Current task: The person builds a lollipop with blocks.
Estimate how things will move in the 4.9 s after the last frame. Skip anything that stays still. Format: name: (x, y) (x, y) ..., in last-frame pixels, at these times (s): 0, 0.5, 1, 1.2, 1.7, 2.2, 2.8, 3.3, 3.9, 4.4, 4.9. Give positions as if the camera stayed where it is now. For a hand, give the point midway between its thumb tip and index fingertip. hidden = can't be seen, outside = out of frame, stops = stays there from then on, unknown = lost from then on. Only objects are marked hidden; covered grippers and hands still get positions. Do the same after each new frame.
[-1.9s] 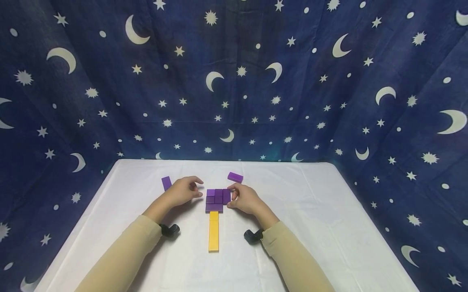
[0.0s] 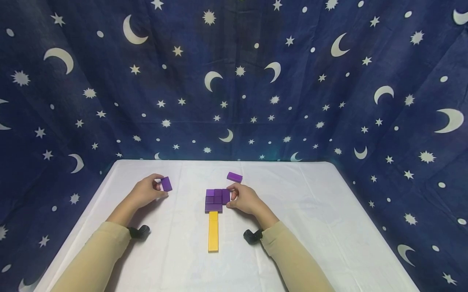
flat purple rectangular block: (166, 184) (166, 184) (168, 184) (172, 186) (181, 188) (186, 189) (194, 192) (199, 194) stops
left hand: (165, 186) (165, 186) (167, 186) (170, 187) (179, 189) (185, 190) (193, 193) (198, 195) (200, 197) stops

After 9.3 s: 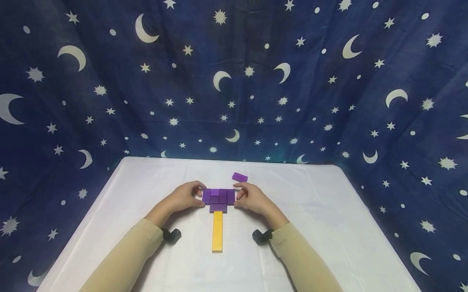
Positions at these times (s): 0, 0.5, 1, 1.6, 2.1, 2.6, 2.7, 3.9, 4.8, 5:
flat purple rectangular block: (240, 178) (240, 178) (240, 178) (240, 178) (240, 178) (240, 178) (240, 178) (230, 179) (223, 183) (223, 183)
right hand: (235, 196) (241, 190) (246, 185) (248, 180) (247, 180) (245, 180) (245, 180) (235, 181) (228, 184) (228, 185)

